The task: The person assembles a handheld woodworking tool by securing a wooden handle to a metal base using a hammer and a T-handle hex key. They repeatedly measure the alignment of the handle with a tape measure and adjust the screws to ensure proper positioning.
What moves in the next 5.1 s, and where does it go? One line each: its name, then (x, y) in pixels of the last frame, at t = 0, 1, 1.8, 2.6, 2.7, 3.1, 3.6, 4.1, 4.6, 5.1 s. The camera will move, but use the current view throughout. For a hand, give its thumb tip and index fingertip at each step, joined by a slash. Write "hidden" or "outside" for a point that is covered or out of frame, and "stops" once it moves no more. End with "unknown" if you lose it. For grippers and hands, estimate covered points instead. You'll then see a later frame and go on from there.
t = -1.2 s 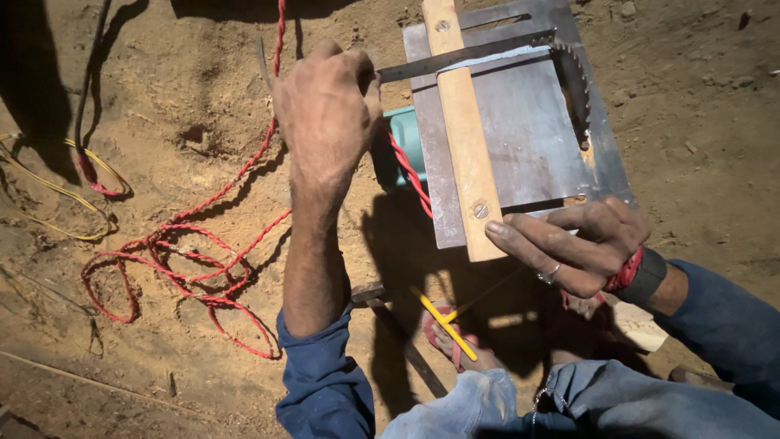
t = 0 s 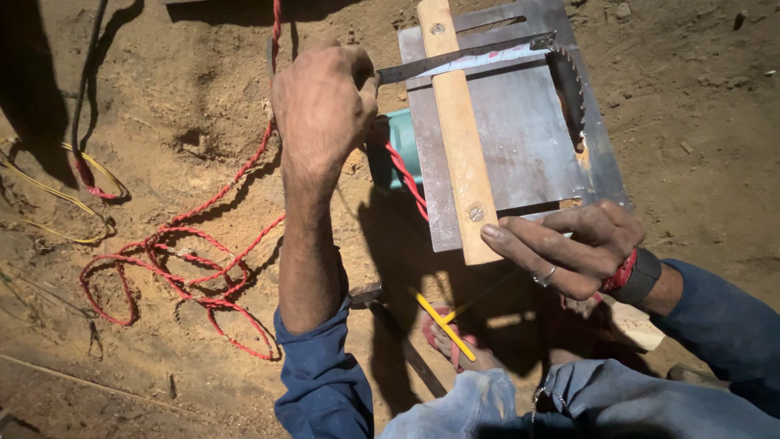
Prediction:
circular saw with metal base plate and wooden handle: (506, 134) (504, 131) (509, 130) (500, 125) (513, 135) (513, 135) (513, 135) (498, 93) (472, 77) (482, 118)
blue and white tape measure: (366, 80) (391, 6) (390, 7) outside outside (640, 79) (654, 137) (643, 172) (587, 193) (678, 189)
left hand: (371, 80)/(361, 74) (382, 14)/(378, 10) (393, 8)/(381, 11) outside outside (715, 5)/(700, 14) (621, 38)/(593, 45) (473, 112)/(401, 83) (420, 94)/(362, 91) (413, 167)/(371, 145)
right hand: (516, 236)/(488, 230) (521, 232)/(486, 227) (523, 240)/(492, 229) (507, 263)/(499, 229) (560, 246)/(562, 200) (688, 62)/(644, 62) (701, 74)/(638, 72) (652, 110)/(624, 127) (593, 137)/(565, 141) (681, 135)/(643, 151)

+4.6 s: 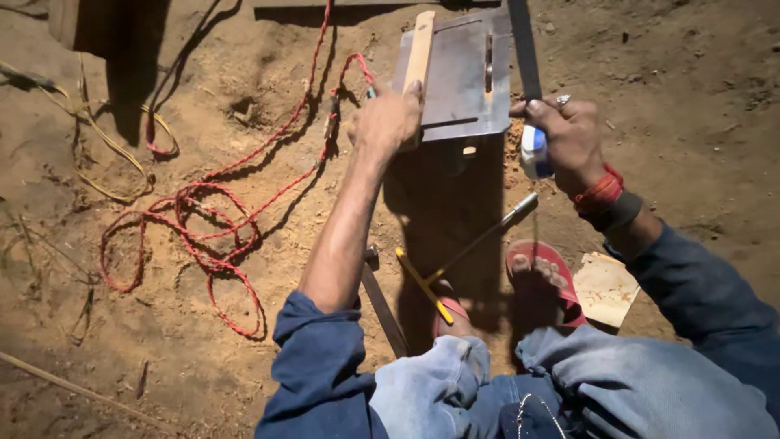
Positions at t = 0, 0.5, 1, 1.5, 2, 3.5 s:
circular saw with metal base plate and wooden handle: (453, 77) (459, 99) (434, 155) (455, 167) (456, 170) (462, 168)
blue and white tape measure: (535, 150) (598, 143) (738, 134) (732, 111) (746, 118) (752, 105)
left hand: (416, 83)/(375, 87) (406, 129)/(377, 119) (398, 203)/(378, 186) (416, 215)/(387, 197) (420, 223)/(391, 203) (425, 223)/(393, 202)
right hand: (533, 102)/(517, 111) (590, 97)/(572, 119) (677, 106)/(689, 120) (649, 97)/(676, 108) (652, 106)/(685, 117) (661, 93)/(688, 100)

